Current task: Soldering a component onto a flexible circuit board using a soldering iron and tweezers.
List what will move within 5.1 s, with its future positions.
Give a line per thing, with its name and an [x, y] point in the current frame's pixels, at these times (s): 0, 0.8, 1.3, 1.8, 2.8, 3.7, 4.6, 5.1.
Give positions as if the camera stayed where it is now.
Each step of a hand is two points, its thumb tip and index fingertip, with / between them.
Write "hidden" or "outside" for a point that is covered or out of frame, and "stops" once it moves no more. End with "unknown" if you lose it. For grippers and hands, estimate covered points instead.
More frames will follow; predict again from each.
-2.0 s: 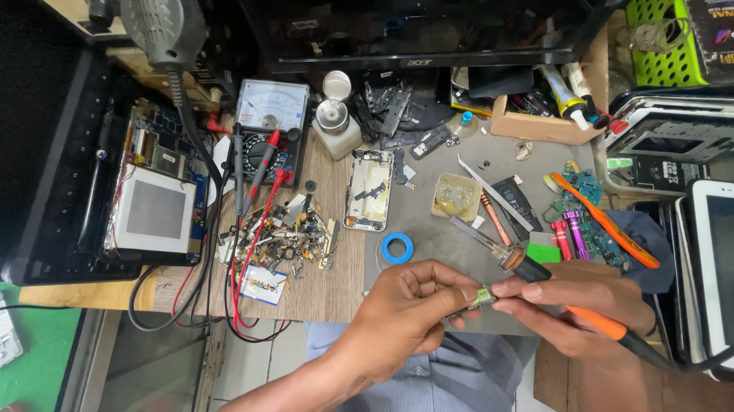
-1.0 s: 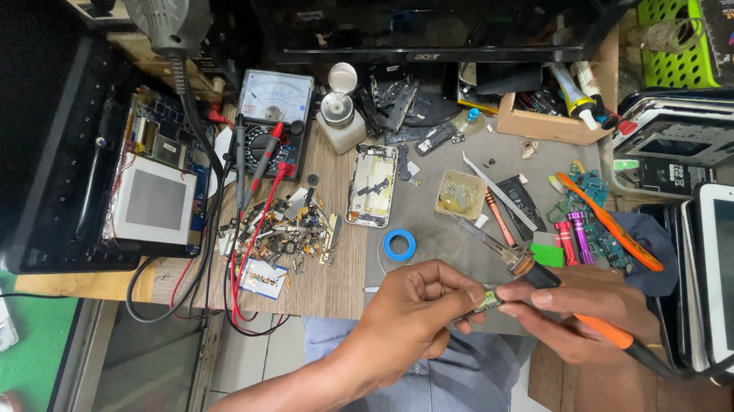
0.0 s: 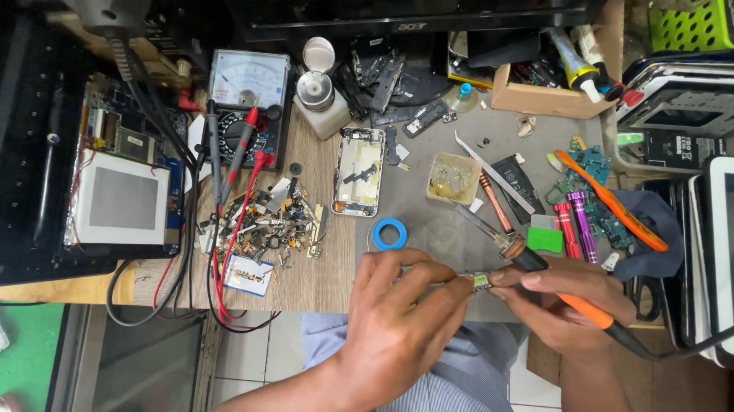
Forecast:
orange-handled soldering iron: [546, 275] [535, 272] [576, 269] [546, 265] [587, 254] [541, 255] [539, 253] [534, 265]
narrow circuit board with yellow-green label: [468, 284] [458, 283] [400, 279] [452, 278] [468, 255] [449, 267] [449, 268] [456, 272]
metal tweezers with red grip: hidden hidden [443, 287] [465, 281] [389, 315] [422, 271] [427, 268] [439, 283]
left hand: [471, 289]/[469, 282] [459, 289]/[459, 282] [397, 284]/[399, 280] [443, 284]/[453, 272] [396, 319]/[401, 313] [425, 282]/[409, 252] [427, 281]/[414, 252] [449, 291]/[446, 267]
right hand: [494, 282]/[532, 276] [488, 281]/[521, 272] [594, 270]/[575, 255] [489, 302]/[523, 268] [516, 272]/[557, 241] [485, 273]/[510, 241] [485, 273]/[509, 242] [486, 282]/[503, 250]

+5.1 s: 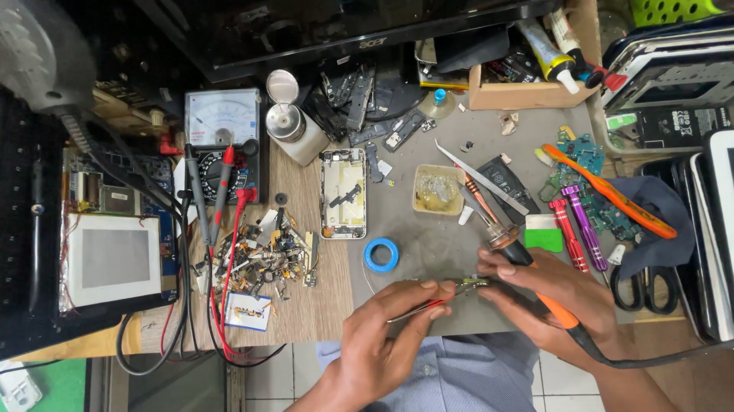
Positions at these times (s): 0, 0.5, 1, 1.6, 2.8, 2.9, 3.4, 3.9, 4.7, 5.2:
orange-handled soldering iron: [530, 271] [507, 262] [516, 265] [592, 177] [510, 173] [513, 174] [586, 275] [604, 287] [581, 285] [580, 282]
narrow circuit board with yellow-green label: [451, 286] [444, 275] [433, 274] [431, 274] stops
metal tweezers with red grip: [429, 306] [424, 291] [424, 296] [423, 294] [420, 292] [419, 294] [428, 296] stops
left hand: [439, 313]/[433, 289] [438, 300]/[429, 273] [433, 303]/[439, 291] [432, 300]/[434, 286] [423, 305]/[433, 294] stops
right hand: [484, 293]/[495, 260] [475, 276]/[478, 254] [466, 286]/[483, 249] [590, 168]/[582, 173] [495, 165]/[488, 172] [505, 166]/[495, 174] [577, 275]/[574, 260] [595, 286]/[595, 273] [573, 285]/[574, 273] [566, 283]/[568, 266]

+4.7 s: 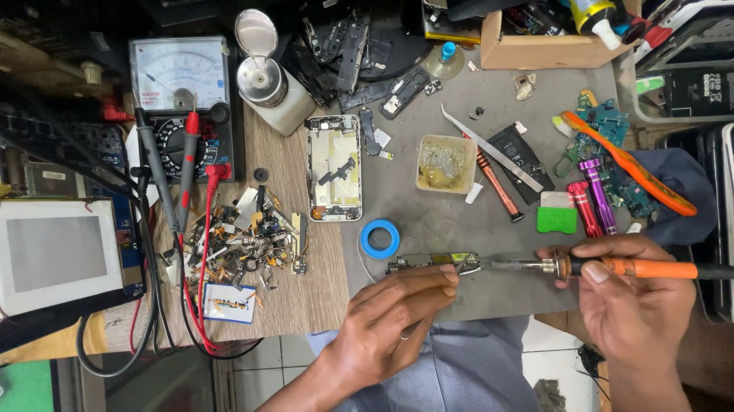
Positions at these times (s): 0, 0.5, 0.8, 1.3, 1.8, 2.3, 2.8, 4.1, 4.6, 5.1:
orange-handled soldering iron: [599, 267] [597, 264] [597, 264] [638, 271] [605, 264] [600, 263] stops
right hand: [590, 266]/[591, 254] [582, 265]/[584, 246] [587, 275]/[588, 251] [624, 258]/[626, 264] [589, 250]/[589, 255] [587, 250]/[588, 253] [585, 248]/[587, 246] [587, 256]/[590, 250] stops

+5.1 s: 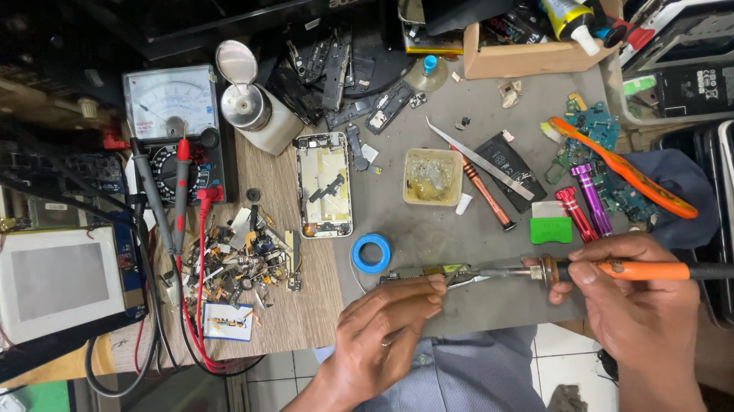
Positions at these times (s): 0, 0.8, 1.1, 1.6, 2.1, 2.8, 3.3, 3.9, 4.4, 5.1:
orange-handled soldering iron: [592, 270] [588, 258] [589, 256] [588, 256] [587, 257] [585, 256] [586, 256] [586, 256] [591, 258] [603, 265]
right hand: [579, 267]/[584, 258] [578, 259]/[577, 251] [577, 256]/[578, 245] [577, 258]/[580, 247] [580, 263]/[580, 248] [576, 261]/[575, 246] [579, 262]/[577, 246] [578, 262]/[578, 247] [581, 257]/[580, 239] [596, 249]/[596, 256]

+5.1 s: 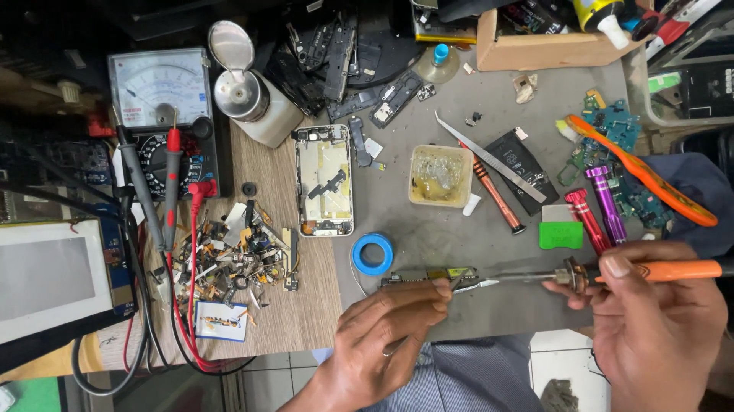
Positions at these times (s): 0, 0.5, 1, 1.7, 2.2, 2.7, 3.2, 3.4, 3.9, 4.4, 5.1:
orange-handled soldering iron: [617, 274] [606, 268] stops
right hand: [610, 256]/[610, 263] [594, 253]/[597, 267] [587, 248]/[588, 261] [591, 244]/[594, 263] [593, 247]/[597, 263] [592, 249]/[597, 258] [594, 250]/[594, 264] [596, 251]/[590, 262] [594, 252]/[591, 264] [594, 251]/[589, 267] [592, 251]/[592, 259]

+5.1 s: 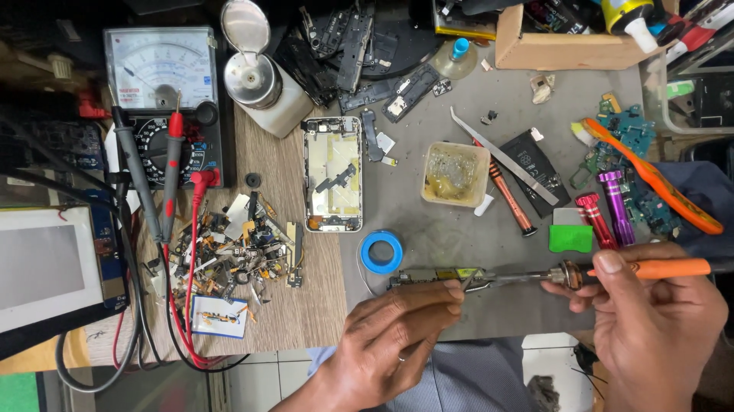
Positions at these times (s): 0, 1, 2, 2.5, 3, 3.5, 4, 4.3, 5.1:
left hand: [447, 325]/[456, 315] [444, 325]/[456, 316] [444, 324]/[455, 316] [440, 327]/[454, 317] [449, 322]/[461, 323] [448, 315]/[456, 321] stops
right hand: [602, 257]/[601, 265] [604, 255]/[603, 261] [600, 252]/[599, 261] [599, 251]/[598, 262] [592, 251]/[600, 258] [587, 253]/[586, 262] [596, 246]/[596, 256] [589, 248]/[589, 257] [591, 254]/[597, 258]

